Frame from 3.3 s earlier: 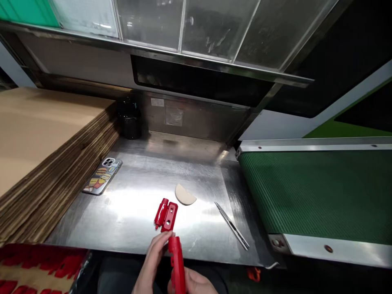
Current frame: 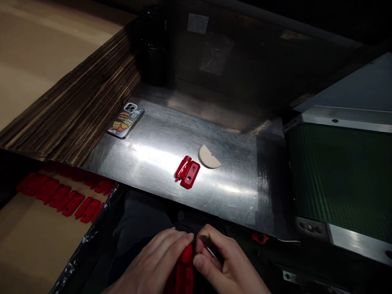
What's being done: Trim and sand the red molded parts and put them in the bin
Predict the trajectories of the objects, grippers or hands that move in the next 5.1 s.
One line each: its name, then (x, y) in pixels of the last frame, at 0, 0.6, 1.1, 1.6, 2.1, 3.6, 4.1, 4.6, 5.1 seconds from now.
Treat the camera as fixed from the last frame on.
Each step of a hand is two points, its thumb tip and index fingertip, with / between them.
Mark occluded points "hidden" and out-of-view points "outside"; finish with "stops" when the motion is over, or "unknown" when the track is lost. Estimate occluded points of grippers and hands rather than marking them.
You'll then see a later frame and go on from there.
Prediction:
red molded plastic part: (184, 270) (182, 256) (159, 197) (155, 185) (151, 189) (151, 162) stops
red molded plastic part: (187, 171) (187, 171) (187, 171) (187, 171) (187, 171) (183, 181) (188, 207) (190, 229) (193, 246)
metal utility knife: (209, 246) (243, 216) (258, 194) (258, 194) (258, 194) (258, 194) (243, 180) (238, 208) (222, 222)
beige half-round sanding pad: (208, 158) (208, 158) (208, 158) (190, 193) (173, 201) (225, 146) stops
left hand: outside/(189, 237) outside/(181, 217) (146, 219)/(155, 170) (156, 203)/(142, 165) (161, 202)/(142, 173) (158, 187)/(152, 156) (188, 238)/(188, 184) (197, 275)/(198, 198) outside/(199, 208)
right hand: (189, 256)/(204, 260) (228, 207)/(227, 217) (216, 166)/(218, 157) (190, 194)/(188, 192) (174, 205)/(171, 192) (178, 196)/(193, 162) (233, 183)/(231, 178) (223, 210)/(211, 214) (207, 223)/(211, 243)

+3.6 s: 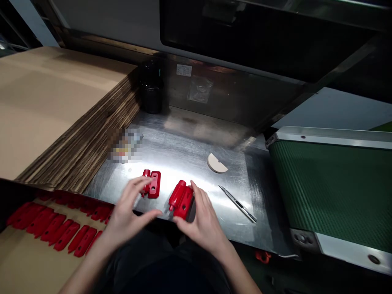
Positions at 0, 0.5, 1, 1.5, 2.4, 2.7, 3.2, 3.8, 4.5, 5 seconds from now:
red molded plastic part: (181, 200) (187, 225) (192, 247) (194, 259) (197, 270) (196, 269) (196, 267) (193, 266) (191, 265) (194, 268)
metal utility knife: (238, 204) (233, 196) (221, 221) (209, 232) hidden hidden (223, 234) (217, 241) (219, 243) (217, 247)
left hand: (158, 208)/(152, 179) (188, 258)/(186, 203) outside/(195, 216) outside/(195, 226) outside/(201, 229) outside/(201, 228) outside/(203, 227) outside/(204, 226) outside/(196, 227) outside/(200, 227)
right hand: (177, 216)/(189, 181) (227, 199)/(225, 194) (218, 227)/(208, 232) (204, 240)/(209, 260) (206, 251)/(199, 265) (207, 248)/(199, 262) (207, 239)/(209, 251) (207, 242)/(205, 251) (212, 253)/(201, 244) (210, 250)/(207, 248)

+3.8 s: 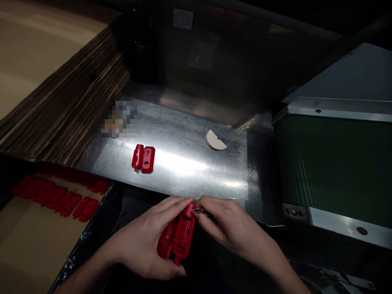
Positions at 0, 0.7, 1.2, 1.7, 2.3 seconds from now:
metal utility knife: (203, 212) (201, 215) (196, 218) (198, 214) (200, 216)
left hand: (176, 275)/(195, 198) (174, 284)/(186, 199) (176, 290)/(189, 198) (181, 284)/(191, 198) (182, 285)/(192, 198)
right hand: (197, 213)/(195, 220) (200, 222)/(191, 214) (199, 220)/(196, 217) (198, 216)/(197, 216) (200, 220)/(198, 222)

